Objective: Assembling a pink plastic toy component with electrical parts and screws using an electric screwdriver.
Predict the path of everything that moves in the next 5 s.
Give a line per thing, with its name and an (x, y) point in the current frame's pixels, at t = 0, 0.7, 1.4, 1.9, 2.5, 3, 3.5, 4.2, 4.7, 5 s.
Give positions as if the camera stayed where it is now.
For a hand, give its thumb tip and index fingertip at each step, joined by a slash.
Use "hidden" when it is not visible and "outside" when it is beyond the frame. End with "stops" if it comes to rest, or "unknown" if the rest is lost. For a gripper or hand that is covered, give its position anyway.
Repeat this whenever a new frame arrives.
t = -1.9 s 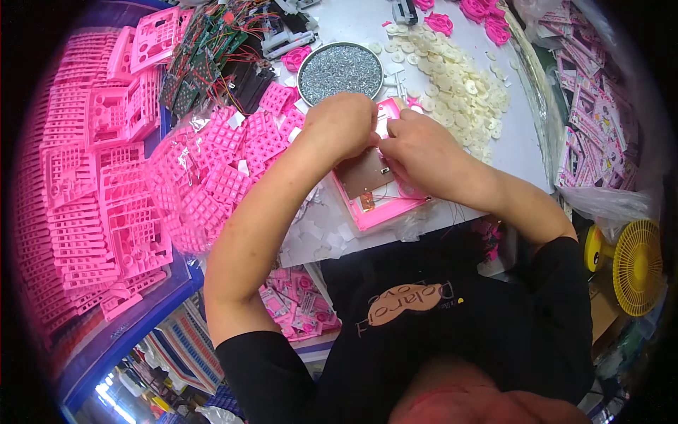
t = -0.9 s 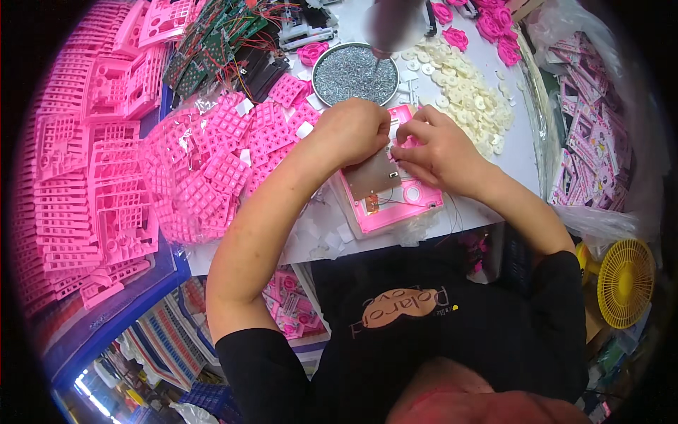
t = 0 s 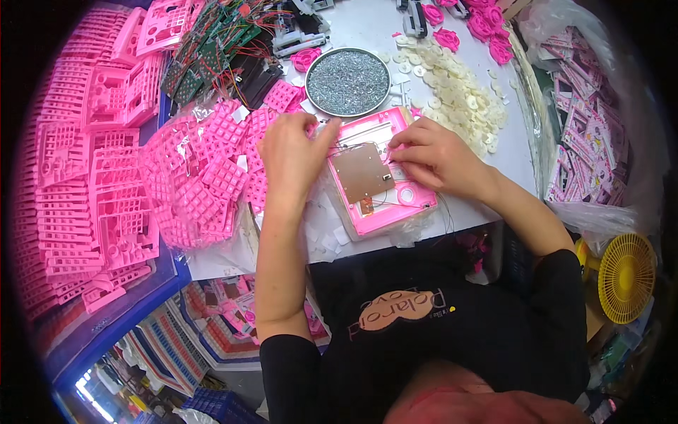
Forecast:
black and grey plastic component: (414, 19) (414, 19) (414, 19) (400, 33) (363, 171) (365, 163) (365, 177) (372, 167) (372, 167) (383, 162)
electric screwdriver: (470, 14) (470, 14) (470, 14) (470, 14) (470, 14) (470, 14) (470, 14) (470, 14) (427, 20) (522, 104)
thin circuit board wires: (386, 157) (370, 147) (361, 150) (346, 148) stops
left hand: (329, 119)/(317, 118) (365, 148)/(362, 147) (352, 159)/(352, 157) (340, 160)/(339, 157) (341, 156)/(338, 155) (343, 157)/(342, 151) (355, 168)/(353, 163) (338, 99)/(332, 99) (352, 101)/(341, 103) (374, 174)/(372, 169)
right hand: (409, 164)/(398, 156) (384, 151)/(379, 139) (407, 111)/(394, 94) (404, 49)/(409, 30) (384, 167)/(366, 139) (387, 182)/(368, 146) (389, 181)/(373, 164) (493, 48)/(524, 2) (388, 55)/(350, 1) (414, 143)/(408, 94)

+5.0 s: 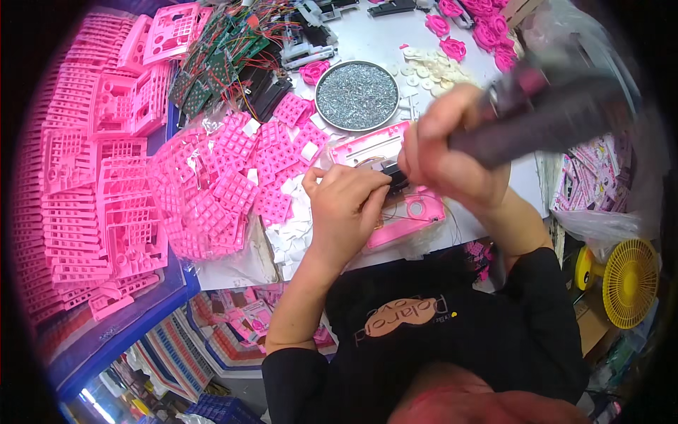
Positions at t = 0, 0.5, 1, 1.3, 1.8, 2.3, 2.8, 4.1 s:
black and grey plastic component: (394, 177) (382, 171) (378, 187) (375, 189) (379, 189) (380, 190) (370, 193) (376, 187)
electric screwdriver: (530, 119) (532, 175) (509, 153) (501, 166) (499, 152) (497, 143) (429, 122) (496, 149)
left hand: (385, 189)/(383, 184) (390, 193)/(380, 183) (379, 202)/(364, 176) (381, 201)/(364, 177) (383, 201)/(366, 179) (385, 203)/(367, 179) (381, 203)/(358, 177) (382, 199)/(365, 180)
right hand: (428, 167)/(422, 116) (409, 214)/(412, 171) (376, 185)/(379, 154) (370, 188)/(372, 165) (370, 189)/(371, 159) (375, 185)/(375, 151) (347, 174)/(346, 148) (362, 180)/(368, 154)

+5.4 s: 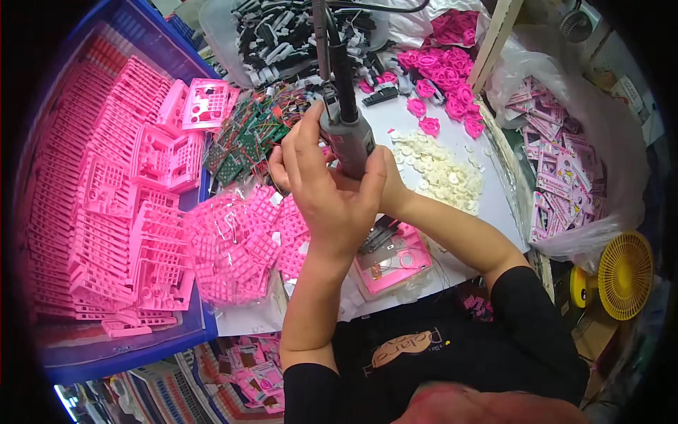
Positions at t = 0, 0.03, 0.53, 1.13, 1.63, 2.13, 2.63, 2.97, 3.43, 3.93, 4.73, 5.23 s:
electric screwdriver: (349, 138) (348, 139) (465, 131) (471, 172) (446, 208) (448, 223) (448, 213) (453, 194) (381, 111) stops
left hand: (382, 155)/(314, 105) (382, 156)/(315, 107) (380, 238)/(371, 220) (381, 259)/(364, 238) (382, 259)/(368, 245) (383, 261)/(371, 245) (385, 259)/(372, 246) (382, 261)/(371, 247) (363, 239)/(362, 229) (368, 238)/(368, 232) (365, 242)/(365, 236) (365, 243)/(369, 234)
right hand: (325, 172)/(320, 147) (325, 173)/(321, 149) (391, 177)/(381, 158) (390, 209)/(387, 184) (382, 237)/(375, 210) (385, 247)/(382, 222) (386, 245)/(381, 219) (399, 224)/(387, 186) (397, 238)/(381, 192) (396, 252)/(377, 229) (393, 252)/(381, 227) (393, 255)/(381, 235)

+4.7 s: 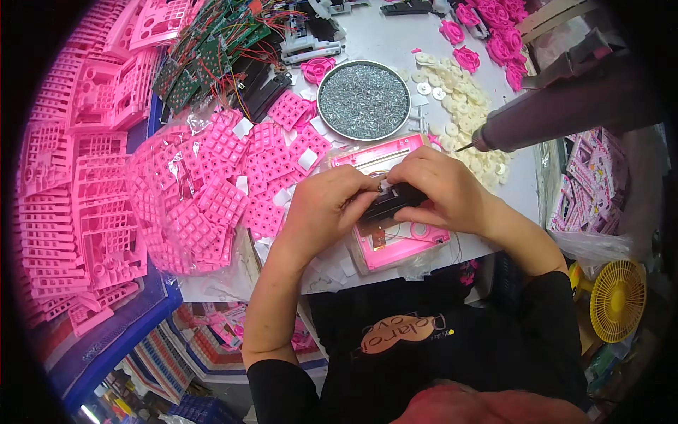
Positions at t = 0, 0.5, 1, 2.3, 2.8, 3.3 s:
electric screwdriver: (561, 106) (561, 106) (561, 106) (561, 106) (517, 54) outside
left hand: (369, 196)/(369, 189) (368, 198)/(376, 186) (373, 190)/(370, 185) (378, 188)/(370, 181) (349, 147)/(338, 130) unknown
right hand: (405, 216)/(394, 181) (404, 218)/(393, 192) (404, 218)/(391, 187) (414, 213)/(396, 188) outside (334, 43)/(333, 1)

